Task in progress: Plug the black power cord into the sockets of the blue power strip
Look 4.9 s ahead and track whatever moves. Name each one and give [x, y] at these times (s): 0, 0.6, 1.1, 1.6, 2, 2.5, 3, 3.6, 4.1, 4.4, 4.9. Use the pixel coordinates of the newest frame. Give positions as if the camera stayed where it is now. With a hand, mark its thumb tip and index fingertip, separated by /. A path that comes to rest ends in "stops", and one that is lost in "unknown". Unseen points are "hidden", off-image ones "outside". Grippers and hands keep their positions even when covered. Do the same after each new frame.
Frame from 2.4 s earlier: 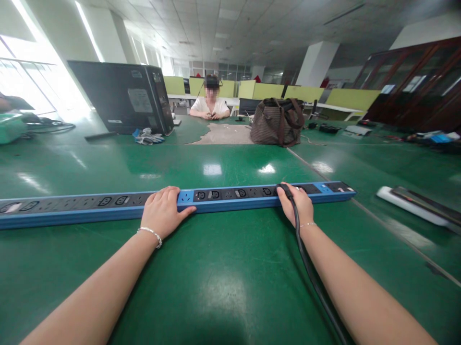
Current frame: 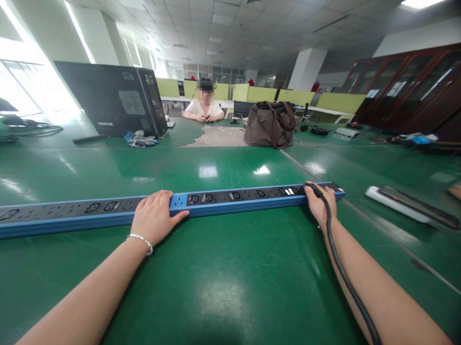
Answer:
black power cord with plug: [313, 187] [337, 182] [330, 184] [323, 185] [320, 186] [321, 187] [317, 187] [317, 188] [319, 187] [319, 186] [326, 182]
right hand: [308, 188]/[304, 184] [340, 183]/[336, 179] unknown

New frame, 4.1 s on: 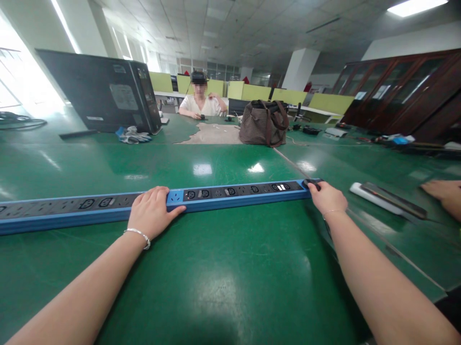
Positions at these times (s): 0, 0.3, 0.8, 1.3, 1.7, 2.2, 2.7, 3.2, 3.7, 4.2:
black power cord with plug: [308, 183] [308, 183] [315, 179] [300, 183] [300, 183] [296, 184] [297, 184] [298, 183] [298, 183] [295, 177]
left hand: [183, 206]/[169, 190] [184, 206]/[170, 190] [184, 205]/[170, 190] [184, 205]/[170, 190] [183, 205]/[170, 190] [183, 205]/[169, 190] [210, 205]/[199, 187] [220, 202]/[207, 186] stops
right hand: [310, 184]/[315, 187] [312, 183]/[317, 188] [320, 179]/[318, 189] [304, 182]/[307, 188] [303, 182]/[306, 188] [298, 184]/[303, 189] [296, 184]/[303, 191] [296, 183]/[304, 191] [301, 181]/[306, 190] [298, 175]/[299, 186]

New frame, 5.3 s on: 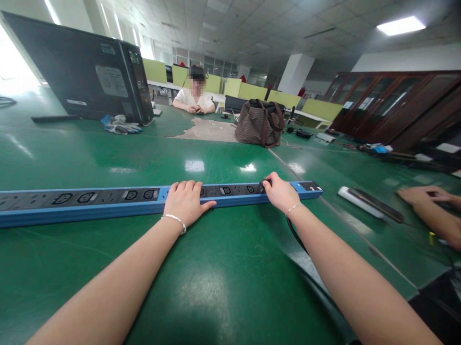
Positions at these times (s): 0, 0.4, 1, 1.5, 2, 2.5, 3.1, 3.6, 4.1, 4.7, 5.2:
black power cord with plug: [264, 184] [263, 185] [263, 186] [262, 186] [266, 186] [253, 183] [216, 184] [213, 185] stops
left hand: [216, 202]/[201, 185] [216, 202]/[202, 185] [215, 201]/[201, 185] [215, 202]/[201, 185] [215, 202]/[202, 184] [215, 202]/[202, 184] [211, 200]/[201, 185] [210, 199]/[201, 185] [206, 195]/[201, 185] [207, 197]/[200, 184] [200, 203]/[193, 181]
right hand: [265, 182]/[267, 182] [264, 184]/[265, 184] [263, 185]/[264, 185] [262, 186]/[264, 185] [263, 186]/[264, 184] [256, 180]/[254, 179] [214, 184]/[214, 182] [212, 185]/[214, 184] stops

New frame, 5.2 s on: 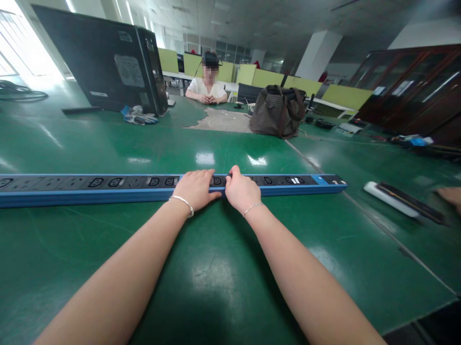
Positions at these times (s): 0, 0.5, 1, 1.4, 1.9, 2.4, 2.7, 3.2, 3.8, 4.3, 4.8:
black power cord with plug: [229, 175] [231, 176] [232, 177] [233, 177] [233, 177] [236, 178] [235, 178] [238, 173] [195, 177] [187, 173] hidden
left hand: [218, 192]/[210, 171] [187, 193]/[176, 173] [189, 194]/[175, 175] [190, 194]/[175, 175] [190, 194]/[175, 175] [190, 194]/[176, 175] [190, 194]/[176, 175] [190, 193]/[176, 175] [192, 192]/[177, 175] [183, 185]/[179, 176] [176, 182]/[180, 177]
right hand: [229, 177]/[230, 175] [230, 177]/[231, 175] [230, 176]/[232, 174] [231, 176]/[232, 174] [231, 177]/[233, 173] [233, 176]/[233, 172] [234, 176]/[233, 172] [243, 169]/[242, 165] [198, 172]/[197, 171] [186, 174]/[190, 170] [187, 176]/[188, 171]

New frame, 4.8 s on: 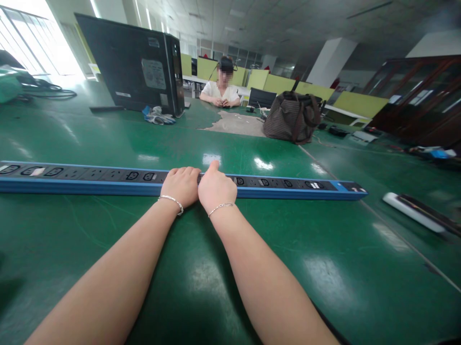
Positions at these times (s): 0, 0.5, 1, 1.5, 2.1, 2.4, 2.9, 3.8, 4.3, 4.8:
black power cord with plug: hidden hidden hidden hidden [212, 172] [244, 149] [257, 176] [255, 176] stops
left hand: [199, 181]/[201, 176] [201, 182]/[201, 175] [203, 182]/[201, 174] [206, 184]/[206, 174] [208, 185]/[202, 173] [215, 190]/[202, 173] [214, 189]/[202, 173] [214, 189]/[202, 173] [214, 189]/[202, 173] [220, 189]/[209, 172]
right hand: [212, 175]/[212, 170] [211, 180]/[211, 171] [210, 179]/[211, 170] [210, 177]/[212, 172] [213, 170]/[214, 167] [246, 145]/[244, 144] [259, 172]/[255, 173] [255, 175]/[253, 175] stops

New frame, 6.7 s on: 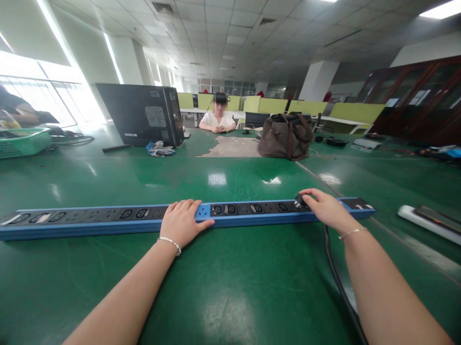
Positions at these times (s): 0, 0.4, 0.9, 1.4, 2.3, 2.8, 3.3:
black power cord with plug: [300, 199] [298, 205] [296, 204] [296, 204] [324, 202] [342, 202] [333, 200]

